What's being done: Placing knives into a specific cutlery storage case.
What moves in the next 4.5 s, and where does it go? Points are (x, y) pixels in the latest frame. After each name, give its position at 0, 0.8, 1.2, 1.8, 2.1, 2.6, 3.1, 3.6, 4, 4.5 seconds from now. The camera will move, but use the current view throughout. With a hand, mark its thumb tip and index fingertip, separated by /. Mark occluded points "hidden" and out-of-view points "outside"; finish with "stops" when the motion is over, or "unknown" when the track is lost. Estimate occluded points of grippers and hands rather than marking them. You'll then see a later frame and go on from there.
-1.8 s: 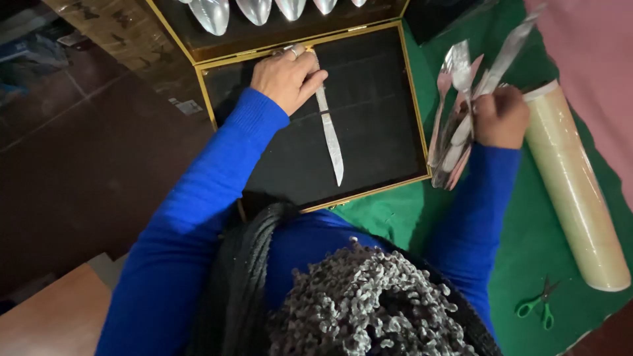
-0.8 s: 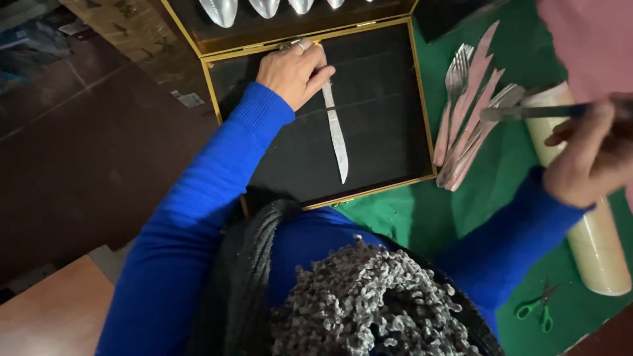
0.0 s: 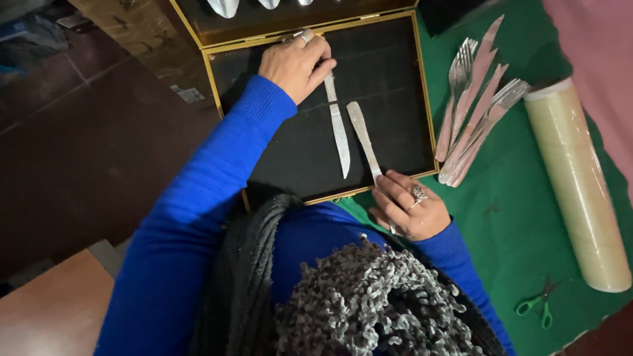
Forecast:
silver table knife: (374, 166) (376, 160) (376, 165) (389, 164) (387, 163) (372, 149) (365, 125) stops
left hand: (333, 63)/(320, 57) (348, 91)/(341, 90) (349, 94)/(344, 93) (347, 94)/(345, 94) (352, 89)/(342, 86) (353, 93)/(345, 88) (346, 64)/(338, 60) (340, 43)/(337, 45) (342, 40)/(341, 40) (343, 37)/(340, 39)
right hand: (378, 202)/(376, 188) (426, 201)/(427, 183) (396, 201)/(402, 177) (398, 202)/(401, 174) (399, 199)/(399, 174) (381, 182)/(381, 159) (364, 173)/(373, 142) (369, 162)/(375, 138) stops

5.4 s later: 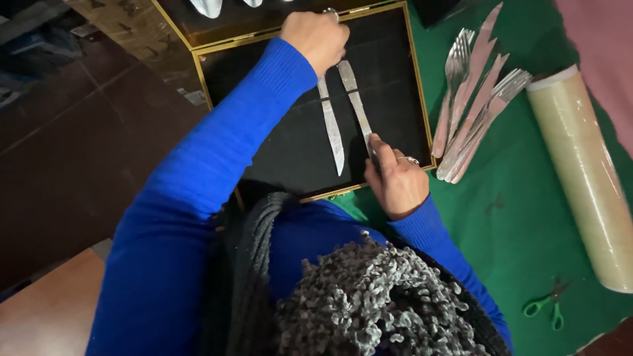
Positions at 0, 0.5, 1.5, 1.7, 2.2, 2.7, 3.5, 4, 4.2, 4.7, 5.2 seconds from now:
silver table knife: (363, 121) (367, 119) (364, 110) (360, 105) (354, 100) stops
silver table knife: (473, 109) (473, 109) (473, 109) (473, 109) (473, 109) (473, 109) (473, 109) (472, 116) (503, 114) (447, 163) (369, 131)
left hand: (339, 50)/(331, 41) (336, 39)/(337, 40) (339, 47)/(333, 41) (342, 50)/(335, 43) (342, 49)/(335, 43) (344, 46)/(338, 40) (334, 67)/(335, 51) (335, 68)/(336, 52) (337, 68)/(336, 51) (365, 148)/(366, 146) (323, 98)/(322, 102)
right hand: (370, 162)/(374, 137) (374, 165)/(378, 141) (365, 151)/(371, 130) (362, 138)/(367, 117) (367, 169)/(383, 137) (367, 170)/(374, 149) (456, 124)/(472, 128) (463, 129)/(478, 130) (491, 133)/(500, 131) (404, 158)/(412, 154) (456, 150)/(423, 151)

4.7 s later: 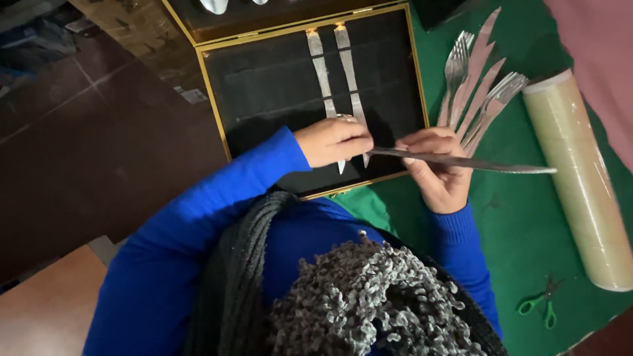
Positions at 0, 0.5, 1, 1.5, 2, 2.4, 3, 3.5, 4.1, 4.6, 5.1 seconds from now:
silver table knife: (450, 160) (373, 128) (360, 117) (352, 135) (350, 136) (358, 139) (350, 133) (364, 135) (398, 111) (385, 121) (377, 120)
left hand: (366, 147)/(367, 146) (326, 96)/(325, 101) (336, 118)/(339, 103) (328, 129)/(320, 118) (325, 132)/(321, 105) (329, 125)/(308, 111) (314, 54)/(308, 86) (323, 62)/(327, 81) (322, 86)/(324, 64) (319, 164)/(337, 141) (325, 158)/(332, 137)
right hand: (406, 156)/(414, 152) (457, 149)/(423, 150) (421, 147)/(411, 143) (413, 156)/(404, 148) (412, 157)/(403, 148) (413, 173)/(407, 165) (403, 185)/(387, 170) (405, 185)/(394, 165) (442, 161)/(433, 144) (394, 174)/(400, 151) (391, 186)/(410, 148)

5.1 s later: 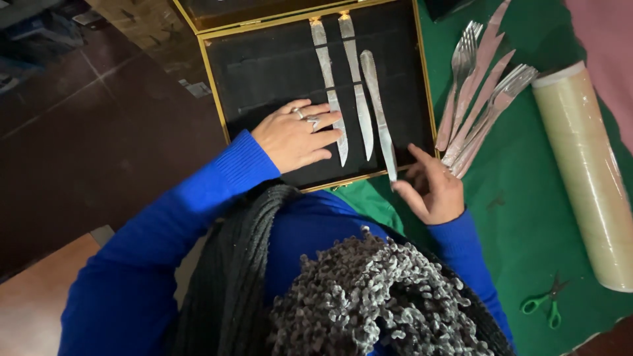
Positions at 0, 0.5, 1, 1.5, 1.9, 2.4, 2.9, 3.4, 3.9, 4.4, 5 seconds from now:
silver table knife: (381, 119) (403, 137) (417, 159) (419, 156) (418, 152) (422, 152) (425, 150) (421, 150) (412, 142) (398, 116) (396, 108)
left hand: (327, 156)/(335, 135) (352, 98)/(345, 98) (373, 79)/(371, 80) (381, 80)/(381, 79) (383, 71)/(382, 69) (378, 70)/(373, 69) (375, 68)/(374, 66) (381, 71)/(378, 63) (383, 68)/(389, 43) (379, 71)/(380, 66) (360, 28)/(363, 27)
right hand: (395, 185)/(414, 147) (423, 188)/(416, 176) (440, 209)/(433, 196) (442, 207)/(435, 193) (444, 206)/(435, 193) (444, 204)/(436, 190) (450, 202)/(442, 189) (441, 201)/(434, 187) (428, 188)/(424, 171) (407, 170)/(414, 161) (402, 179)/(419, 151)

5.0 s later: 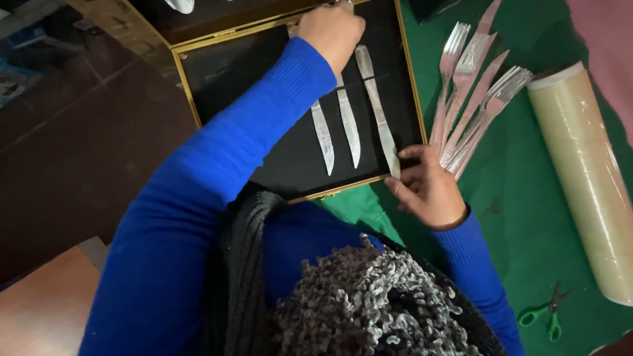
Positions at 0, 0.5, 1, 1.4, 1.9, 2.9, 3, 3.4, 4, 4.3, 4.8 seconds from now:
silver table knife: (379, 113) (378, 114) (381, 111) (378, 107) (378, 99) (374, 81) (374, 81) (374, 78) (385, 76) stops
silver table knife: (475, 103) (475, 103) (475, 103) (475, 103) (475, 103) (475, 103) (475, 103) (475, 103) (475, 103) (477, 113) (476, 120)
left hand: (345, 31)/(348, 30) (347, 29)/(348, 33) (358, 24)/(358, 21) (359, 28)/(362, 18) (359, 27)/(362, 19) (351, 25)/(354, 16) (350, 26)/(354, 15) (358, 35)/(357, 18) (238, 109)/(239, 96) (239, 131)/(240, 121) (244, 133)/(244, 124)
right hand: (390, 183)/(407, 155) (391, 186)/(403, 159) (390, 179)/(407, 161) (387, 173)/(402, 156) (391, 154)/(394, 127) (395, 153)/(393, 142) (392, 153)/(394, 145) (380, 160)/(390, 146) (472, 119)/(491, 126) (480, 114)/(500, 116) (487, 108)/(501, 114)

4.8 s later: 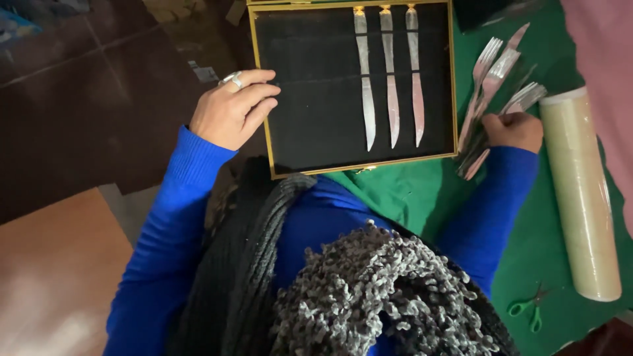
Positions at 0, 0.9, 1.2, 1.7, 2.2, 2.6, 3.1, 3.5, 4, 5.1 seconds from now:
silver table knife: (497, 119) (399, 116) (392, 124) (341, 75) (270, 62) (318, 105) (328, 93) (324, 91) (317, 67) (325, 53)
left hand: (272, 101)/(273, 92) (349, 165)/(338, 152) (343, 159)/(336, 154) (338, 128)/(337, 129) (329, 116)/(326, 113) (326, 63)/(316, 61) (326, 53)/(322, 48) (327, 54)/(320, 43) (319, 31)/(313, 30) (321, 19)/(316, 15)
right hand: (490, 118)/(501, 126) (382, 137)/(368, 119) (380, 140)/(370, 119) (349, 159)/(346, 145) (384, 179)/(383, 169) (377, 199)/(382, 194) (371, 185)/(363, 184) (363, 175)/(355, 176) (353, 160)/(343, 150) (352, 165)/(342, 151)

